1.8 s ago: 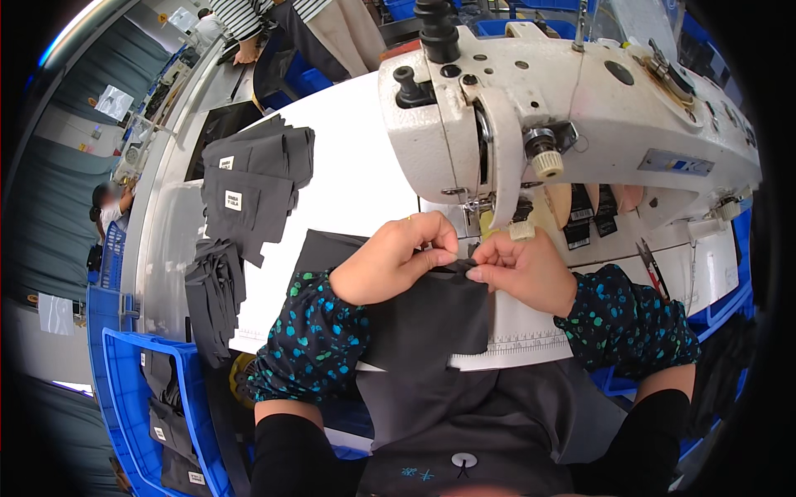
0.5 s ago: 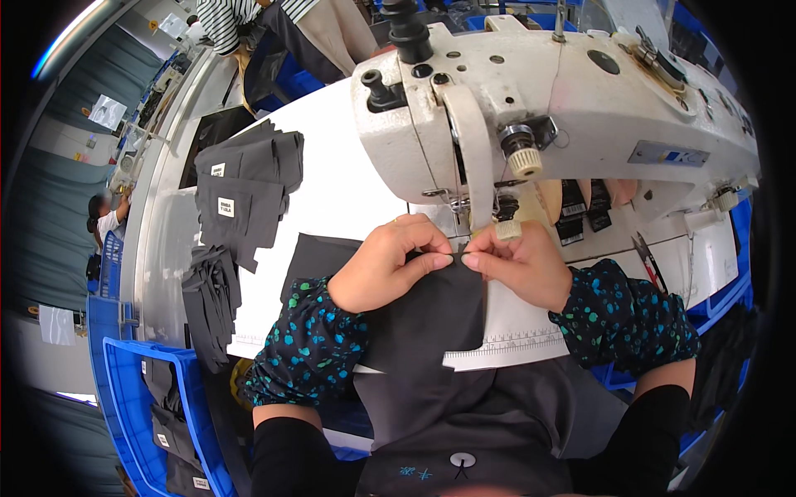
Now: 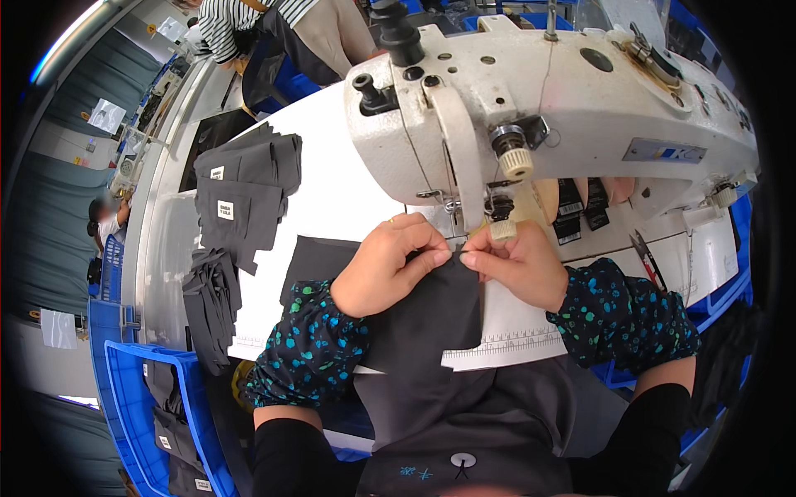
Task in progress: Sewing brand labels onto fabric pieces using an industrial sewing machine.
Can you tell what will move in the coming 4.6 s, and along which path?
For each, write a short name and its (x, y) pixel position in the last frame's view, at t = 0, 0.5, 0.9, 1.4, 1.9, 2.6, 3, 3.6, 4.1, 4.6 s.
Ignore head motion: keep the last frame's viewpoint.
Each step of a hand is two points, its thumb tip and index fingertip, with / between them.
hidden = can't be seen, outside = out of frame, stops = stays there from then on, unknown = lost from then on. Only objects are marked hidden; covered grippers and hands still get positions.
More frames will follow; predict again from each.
dark grey fabric piece: (400, 316) (399, 317) (397, 311) (395, 295) (398, 308) (398, 303) (397, 303) (403, 279) (403, 278) (395, 274)
left hand: (441, 259)/(438, 253) (444, 257)/(441, 250) (432, 246)/(430, 243) (446, 237)/(448, 236) (443, 237)/(448, 239) (442, 238)/(442, 235) (442, 238)/(441, 236) (447, 210)/(448, 197) (445, 210)/(448, 192) (443, 212)/(446, 189)
right hand: (465, 259)/(464, 261) (460, 267)/(461, 267) (458, 316)/(480, 311) (465, 322)/(478, 316) (479, 287)/(467, 273) (481, 288)/(470, 272) (481, 287)/(470, 272) (487, 257)/(470, 245) (483, 250)/(468, 242) (484, 262)/(471, 247)

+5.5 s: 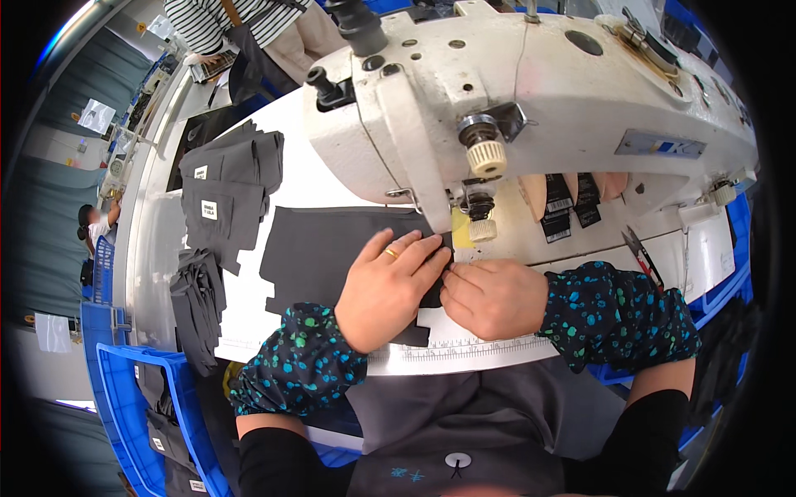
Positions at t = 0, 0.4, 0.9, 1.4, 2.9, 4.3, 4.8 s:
dark grey fabric piece: (342, 257) (332, 252) (330, 250) (322, 246) stops
black printed barcode label: hidden hidden hidden hidden (479, 268) (438, 267) (440, 248)
left hand: (420, 276)/(442, 247) (422, 261)/(443, 235) (421, 255)/(443, 230) (415, 249)/(434, 228) (460, 268)/(463, 268) (421, 260)/(416, 225) (419, 259)/(418, 241)
right hand: (462, 307)/(460, 295) (460, 288)/(460, 279) (460, 282)/(457, 274) (463, 277)/(452, 265) (595, 211)/(595, 196) (460, 260)/(457, 251) (466, 261)/(462, 243)

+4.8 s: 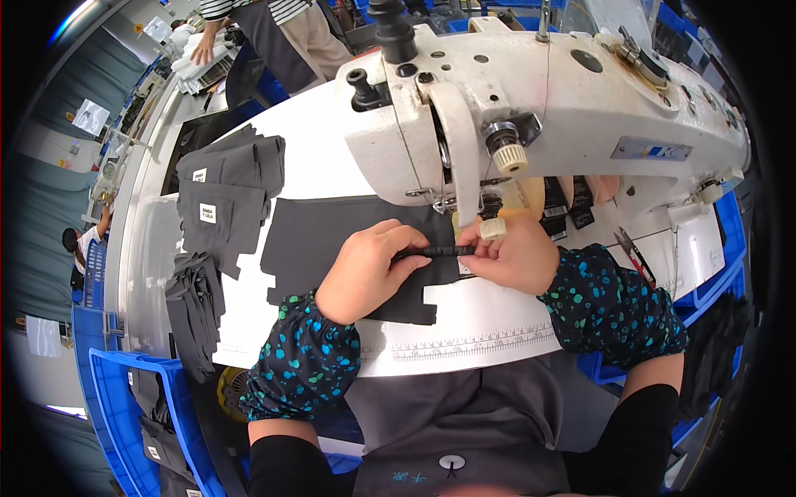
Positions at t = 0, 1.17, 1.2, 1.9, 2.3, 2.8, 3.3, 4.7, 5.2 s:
dark grey fabric piece: (330, 242) (330, 242) (330, 242) (330, 242) (330, 242) (353, 251) (331, 247) (322, 238) (323, 241)
black printed barcode label: (442, 251) (446, 281) (445, 280) (451, 323) (455, 310) (450, 365) (428, 252) (432, 238) (432, 239)
left hand: (422, 262)/(421, 244) (445, 277)/(440, 267) (445, 280)/(440, 269) (448, 317)/(445, 309) (453, 305)/(451, 302) (455, 367)/(452, 360) (422, 247)/(416, 247) (427, 230)/(417, 227) (426, 227)/(423, 225)
right hand: (466, 264)/(462, 246) (462, 289)/(463, 276) (462, 291)/(462, 278) (458, 274)/(455, 268) (459, 257)/(452, 242) (453, 270)/(449, 262) (464, 279)/(471, 269) (458, 307)/(457, 289) (465, 267)/(450, 242)

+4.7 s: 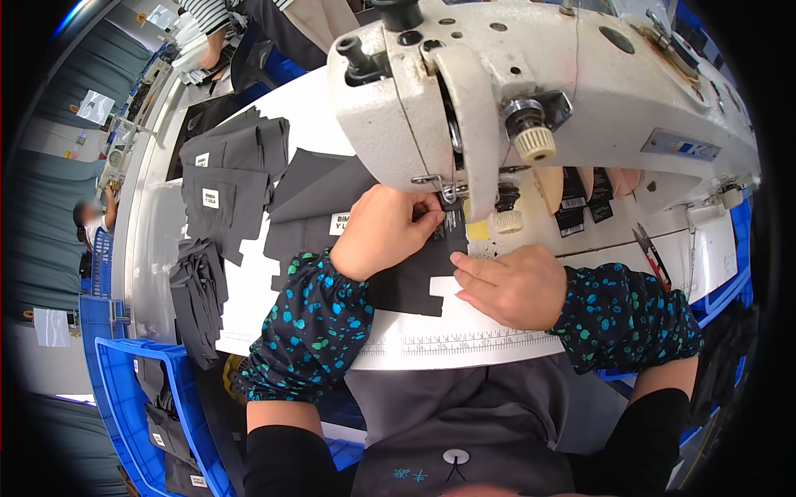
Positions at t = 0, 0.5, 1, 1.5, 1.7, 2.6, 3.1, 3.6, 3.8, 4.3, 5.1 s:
dark grey fabric piece: (326, 224) (326, 226) (370, 255) (361, 252) (362, 255) (338, 231) (341, 231) (340, 232) (340, 233) (338, 233) (335, 218)
black printed barcode label: (442, 225) (441, 226) (422, 226) (419, 225) (415, 227) hidden hidden hidden hidden hidden hidden
left hand: (437, 216)/(426, 213) (435, 213)/(432, 210) (394, 185)/(377, 150) (360, 151)/(357, 127) (356, 148)/(354, 120) (411, 273)/(443, 225) (412, 264)/(446, 227) (416, 267)/(447, 229) (426, 246)/(442, 220) (430, 270)/(451, 240) (435, 231)/(447, 211)
right hand: (467, 299)/(466, 280) (475, 256)/(460, 229) (478, 259)/(461, 232) (473, 257)/(461, 233) (470, 257)/(456, 233) (473, 261)/(464, 239) (477, 262)/(463, 236) (478, 262)/(472, 247) (480, 266)/(471, 248) (479, 278)/(483, 272) (475, 261)/(468, 243)

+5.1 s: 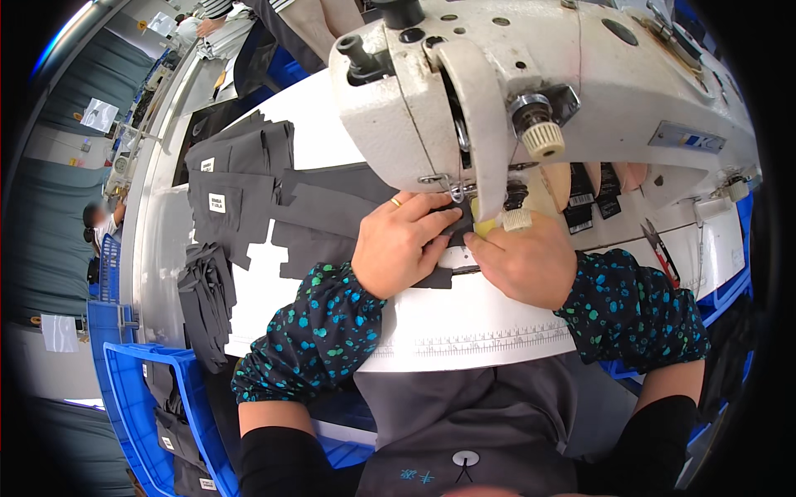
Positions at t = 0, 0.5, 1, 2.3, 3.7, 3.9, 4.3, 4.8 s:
dark grey fabric piece: (342, 221) (345, 220) (344, 221) (377, 213) (400, 299) (401, 302) (412, 303) (421, 306)
left hand: (443, 232)/(455, 211) (442, 246)/(452, 233) (437, 255)/(455, 241) (378, 190)/(369, 164) (436, 239)/(424, 222) (436, 236)/(422, 222) (440, 227)/(441, 216) (439, 221)/(445, 214)
right hand: (484, 260)/(476, 243) (483, 265)/(485, 254) (490, 254)/(481, 242) (482, 240)/(477, 226) (481, 281)/(468, 270) (480, 295)/(468, 283) (483, 295)/(470, 279) (488, 285)/(475, 268)

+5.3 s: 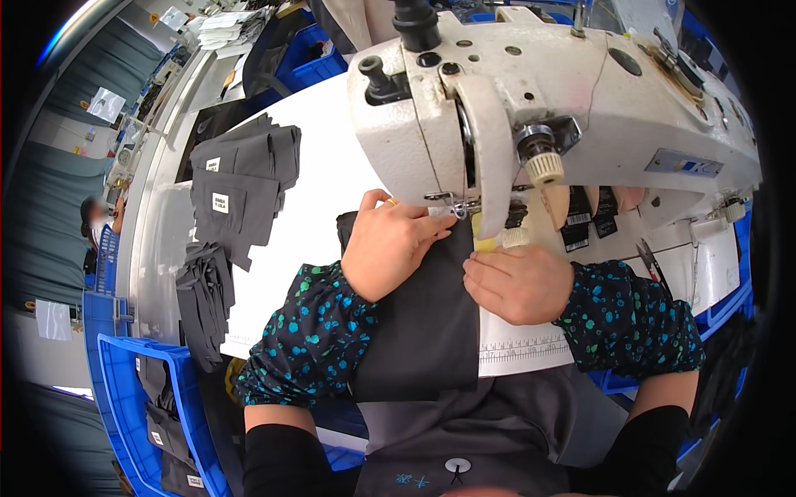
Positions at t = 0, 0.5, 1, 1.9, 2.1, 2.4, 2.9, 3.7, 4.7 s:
dark grey fabric piece: (419, 313) (422, 317) (414, 310) (417, 304) (414, 295) (420, 289) (424, 284) (412, 250) (409, 224)
left hand: (443, 232)/(449, 222) (423, 235)/(426, 206) (435, 391)/(439, 388) (409, 350)/(383, 286) (449, 363)/(456, 306) (438, 306)/(440, 270) (431, 171)/(433, 159) (433, 145)/(435, 125) (444, 164)/(450, 146)
right hand: (486, 296)/(474, 278) (484, 305)/(473, 285) (478, 405)/(474, 395) (484, 411)/(476, 395) (484, 408)/(476, 392) (485, 381)/(478, 365) (482, 359)/(476, 354) (476, 281)/(475, 273) (469, 273)/(470, 238)

